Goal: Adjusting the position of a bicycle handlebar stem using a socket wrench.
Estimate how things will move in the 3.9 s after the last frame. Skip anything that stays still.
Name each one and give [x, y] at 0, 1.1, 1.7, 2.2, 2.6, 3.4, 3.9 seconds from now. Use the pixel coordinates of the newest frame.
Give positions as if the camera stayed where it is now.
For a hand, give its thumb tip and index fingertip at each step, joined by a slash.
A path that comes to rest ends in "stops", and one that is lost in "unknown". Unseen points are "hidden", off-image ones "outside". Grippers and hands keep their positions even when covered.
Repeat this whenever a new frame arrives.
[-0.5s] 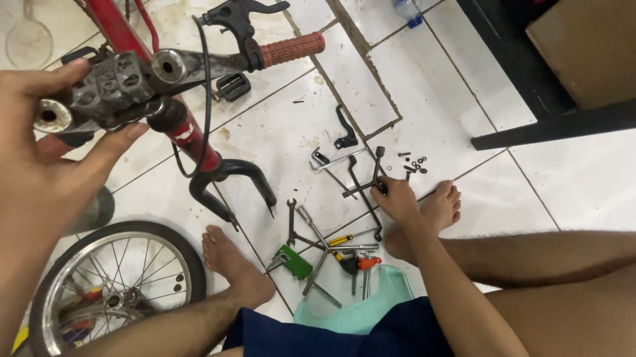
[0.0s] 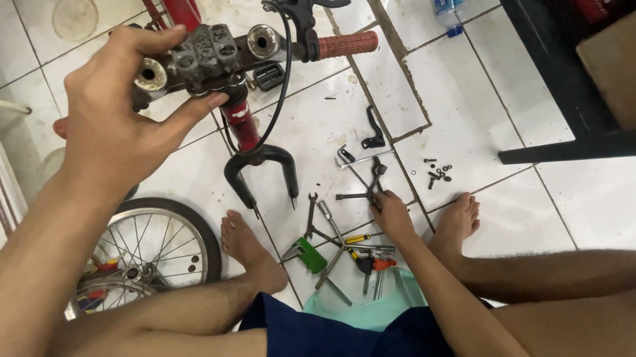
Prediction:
metal stem clamp plate: [206, 55] [167, 55] [180, 55] [174, 55] [168, 57] [176, 55] [198, 58]
bicycle handlebar with red grips: [209, 61] [169, 60] [178, 61] [175, 59] [169, 61] [180, 61] [201, 64]
small dark stem bolt: hidden hidden [193, 101] [195, 105] [200, 103] [313, 125] [406, 139]
left hand: [223, 95]/[178, 34] [141, 93]/[147, 39] [153, 45]/[147, 44] [152, 55]/[153, 28] [145, 53]/[147, 28] [195, 101]/[155, 34] [211, 98]/[178, 44]
right hand: [372, 204]/[374, 205] [205, 97]/[177, 101] [200, 95]/[194, 121] [207, 105]/[188, 113] [212, 105]/[193, 108] [332, 128]/[312, 130] [416, 140]/[406, 149]

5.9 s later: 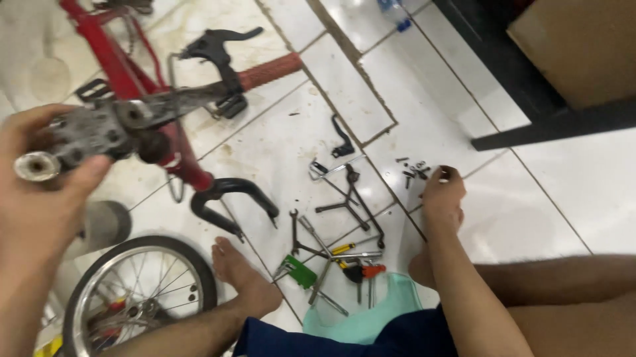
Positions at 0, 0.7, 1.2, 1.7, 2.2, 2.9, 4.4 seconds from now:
metal stem clamp plate: [87, 136] outside outside [264, 151] [391, 165] [404, 149] [247, 272]
bicycle handlebar with red grips: [91, 137] [72, 163] [14, 169] [70, 145] [79, 141] [78, 137] [67, 136]
left hand: [107, 157]/[69, 112] [92, 220]/[44, 142] [68, 226]/outside [83, 166]/[55, 128] [85, 159]/[80, 128] [108, 156]/[92, 121] [5, 196]/outside
right hand: [439, 171]/[436, 170] [66, 230]/outside [117, 199]/[116, 116] [278, 158]/[301, 125] [380, 169]/[403, 158] [395, 154]/[422, 140] [171, 94]/[143, 76]

